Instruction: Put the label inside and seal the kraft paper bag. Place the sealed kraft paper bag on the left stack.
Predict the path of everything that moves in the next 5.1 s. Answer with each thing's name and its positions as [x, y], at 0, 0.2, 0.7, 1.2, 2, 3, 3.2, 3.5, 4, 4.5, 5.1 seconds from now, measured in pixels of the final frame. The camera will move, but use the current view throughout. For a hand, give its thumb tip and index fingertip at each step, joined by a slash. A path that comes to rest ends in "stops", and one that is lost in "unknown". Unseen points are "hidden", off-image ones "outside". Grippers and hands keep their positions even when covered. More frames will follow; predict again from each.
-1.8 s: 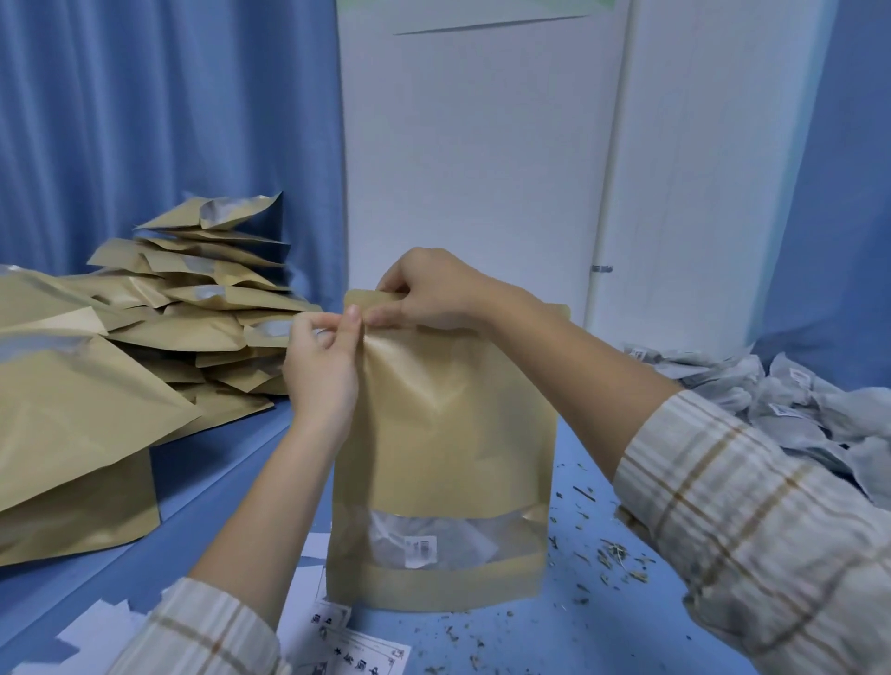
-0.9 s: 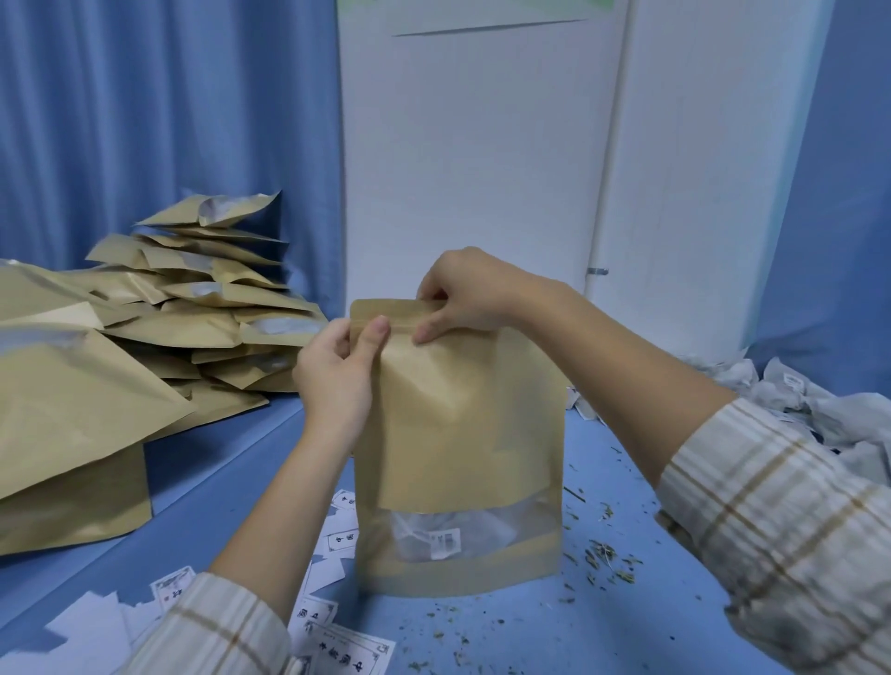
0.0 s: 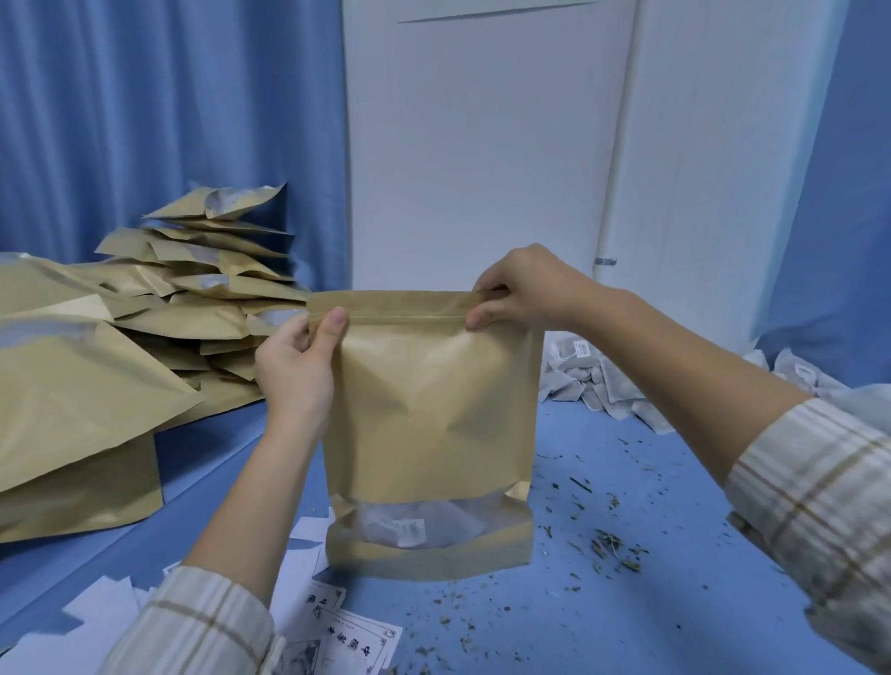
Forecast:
kraft paper bag with clear window: [432, 434] [430, 435] [429, 436] [436, 447] [409, 445] [203, 321] outside outside stops
left hand: [335, 304]/[323, 346] [336, 307]/[329, 346] [373, 311]/[364, 311] [367, 315]/[359, 315] [379, 475]/[370, 441] [83, 377]/[153, 367] outside outside [226, 372]/[238, 359] [382, 427]/[387, 439] [398, 397]/[400, 409]
right hand: [463, 324]/[510, 311] [472, 325]/[516, 315] [463, 325]/[483, 317] [415, 330]/[458, 318] [474, 420]/[470, 390] [201, 340]/[189, 327] outside outside [206, 320]/[205, 348] [397, 432]/[414, 408] [405, 429]/[404, 421]

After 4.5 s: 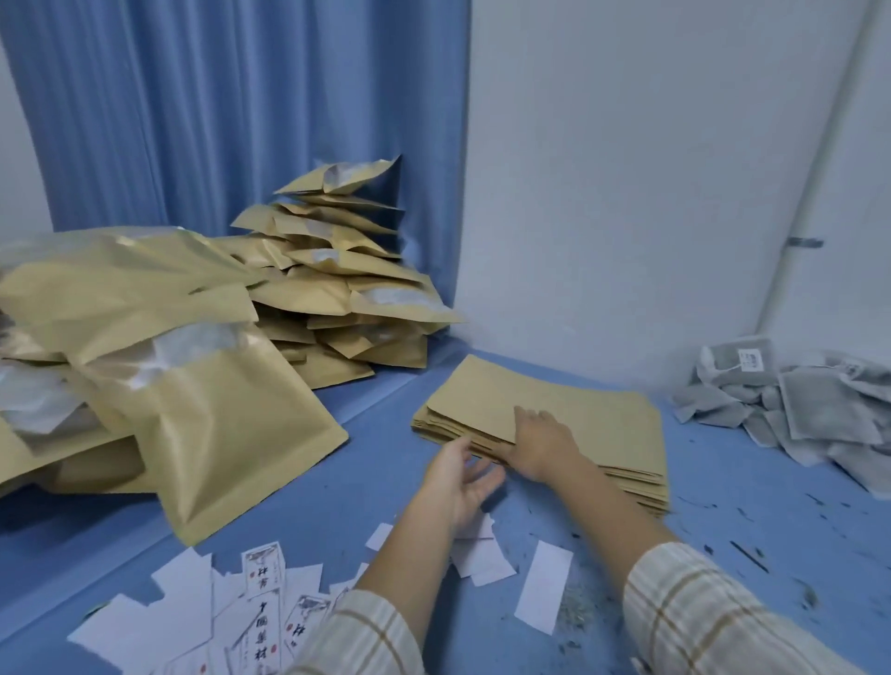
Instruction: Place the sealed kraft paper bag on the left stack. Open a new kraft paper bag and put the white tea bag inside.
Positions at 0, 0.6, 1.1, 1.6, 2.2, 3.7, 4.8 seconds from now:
kraft paper bag with clear window: [557, 411] [559, 421] [444, 282] [411, 489] [390, 502] hidden [648, 477]
left hand: [479, 434]/[484, 448] [501, 403]/[502, 414] [393, 401]/[413, 325] [428, 615]/[444, 499] [497, 484]/[490, 486] unknown
right hand: [496, 439]/[518, 412] [507, 440]/[506, 430] [488, 357]/[457, 366] [516, 503]/[515, 500] [474, 524]/[467, 517] unknown

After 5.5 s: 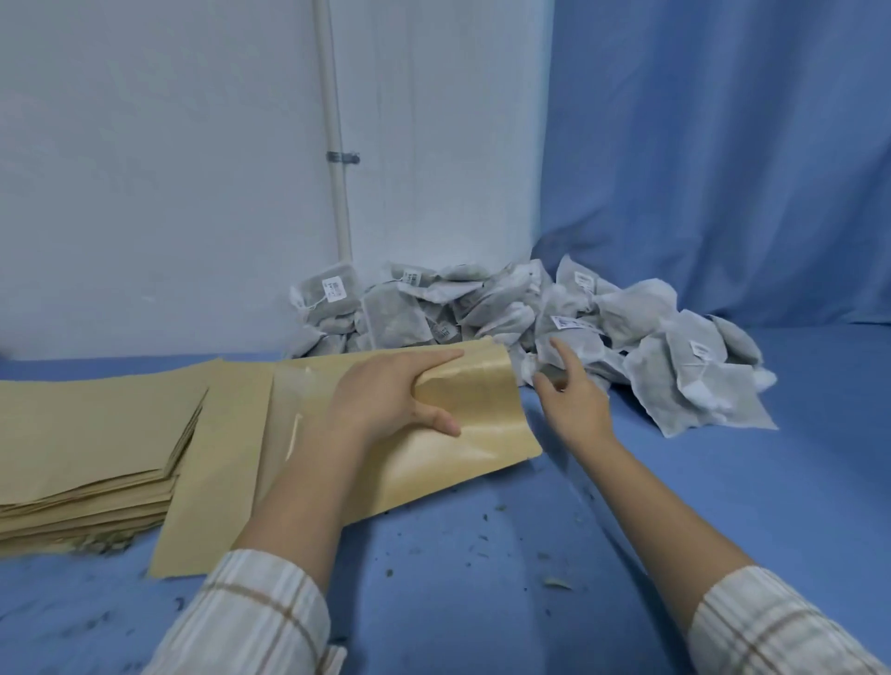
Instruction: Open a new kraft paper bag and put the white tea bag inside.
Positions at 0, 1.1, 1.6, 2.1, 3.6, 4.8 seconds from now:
kraft paper bag with clear window: [348, 443] [354, 445] [348, 446] [343, 453] [343, 460] [361, 463]
white tea bag: [575, 342] [527, 373] hidden hidden hidden hidden
white tea bag: hidden hidden [539, 375] [546, 358] hidden hidden
left hand: [465, 429]/[466, 342] [466, 421]/[463, 333] [477, 433]/[473, 342] [469, 430]/[459, 344] [469, 433]/[459, 344] [488, 432]/[478, 345]
right hand: [536, 372]/[547, 338] [513, 366]/[508, 360] [545, 355]/[542, 360] [576, 364]/[581, 358] [575, 362]/[573, 373] [585, 395]/[605, 395]

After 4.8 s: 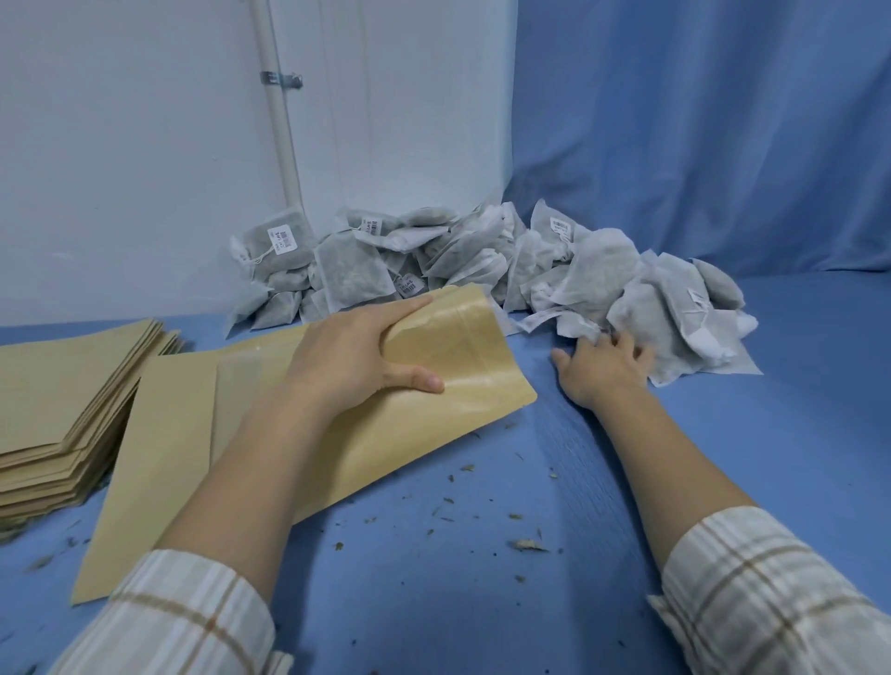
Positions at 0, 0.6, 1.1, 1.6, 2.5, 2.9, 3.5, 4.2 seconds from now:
kraft paper bag with clear window: [306, 425] [302, 423] [318, 419] [313, 417] [330, 420] [340, 425] [308, 426] [290, 427]
white tea bag: [568, 323] [536, 357] hidden hidden hidden hidden hidden hidden
left hand: [452, 383]/[440, 289] [446, 396]/[445, 294] [462, 399]/[461, 296] [463, 390]/[452, 292] [466, 403]/[464, 297] [487, 420]/[492, 323] [461, 397]/[449, 305] [450, 387]/[429, 304]
right hand: [561, 345]/[582, 346] [517, 338]/[493, 330] [466, 347]/[450, 349] [586, 351]/[627, 332] [485, 353]/[472, 336] [427, 337]/[470, 323] [513, 340]/[503, 353] [513, 314]/[529, 319]

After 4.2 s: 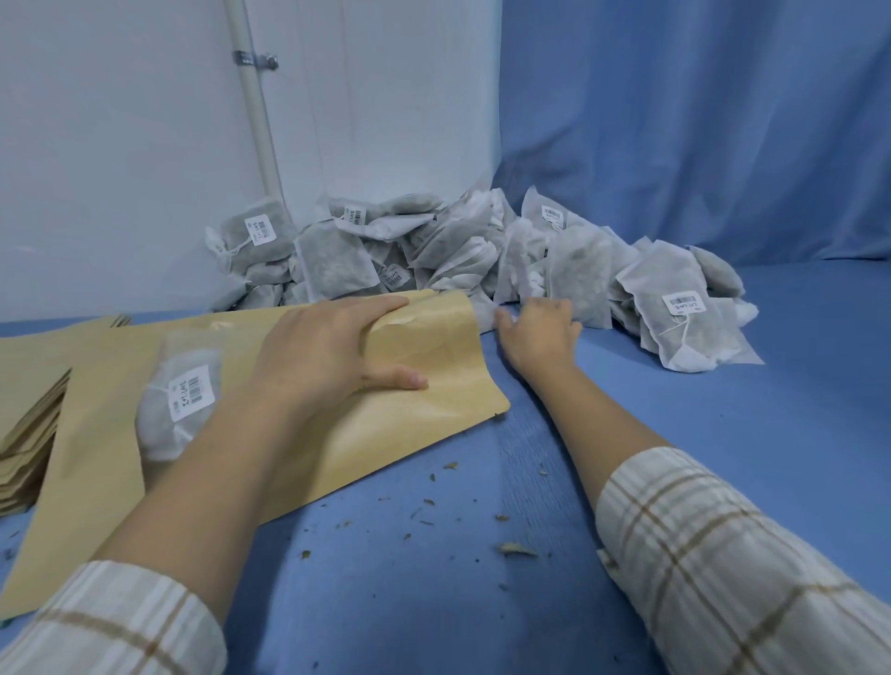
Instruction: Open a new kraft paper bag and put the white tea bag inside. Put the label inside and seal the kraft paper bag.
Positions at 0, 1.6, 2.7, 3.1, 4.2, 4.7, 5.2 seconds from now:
kraft paper bag with clear window: [258, 425] [101, 125] hidden hidden hidden hidden hidden
left hand: [432, 380]/[411, 292] [200, 260]/outside unknown
right hand: [503, 305]/[520, 310] [240, 108]/[187, 108] unknown

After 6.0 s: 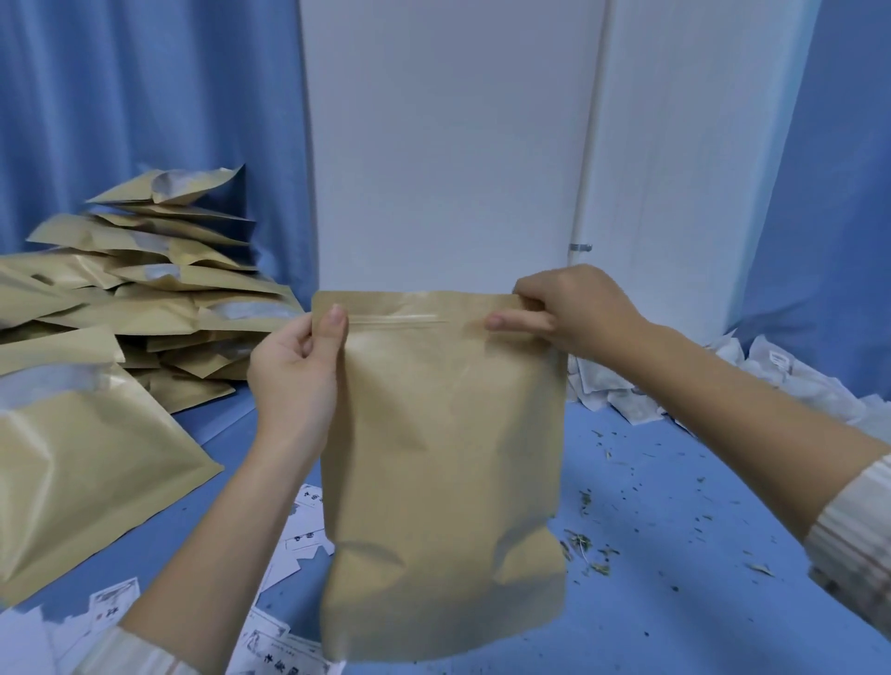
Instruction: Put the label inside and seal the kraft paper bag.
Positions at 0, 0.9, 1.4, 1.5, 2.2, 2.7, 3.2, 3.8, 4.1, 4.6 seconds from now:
kraft paper bag with clear window: [445, 470] [470, 475] [423, 452] [429, 449] [438, 453] [419, 462] [417, 461] [400, 455] [391, 456] [411, 461]
left hand: [333, 299]/[335, 350] [369, 303]/[355, 363] [320, 288]/[341, 325] [322, 287]/[341, 326] [437, 296]/[450, 269] [447, 325]/[391, 322] [436, 317]/[408, 319] [423, 310]/[384, 320] [412, 308]/[401, 310] [418, 309]/[399, 320]
right hand: [479, 320]/[548, 314] [378, 261]/[421, 294] [452, 346]/[475, 316] [437, 364]/[451, 315] [451, 366]/[485, 349] [479, 379]/[502, 361] [483, 350]/[524, 333] [456, 329]/[465, 307] [459, 326]/[511, 328] [431, 316]/[452, 315]

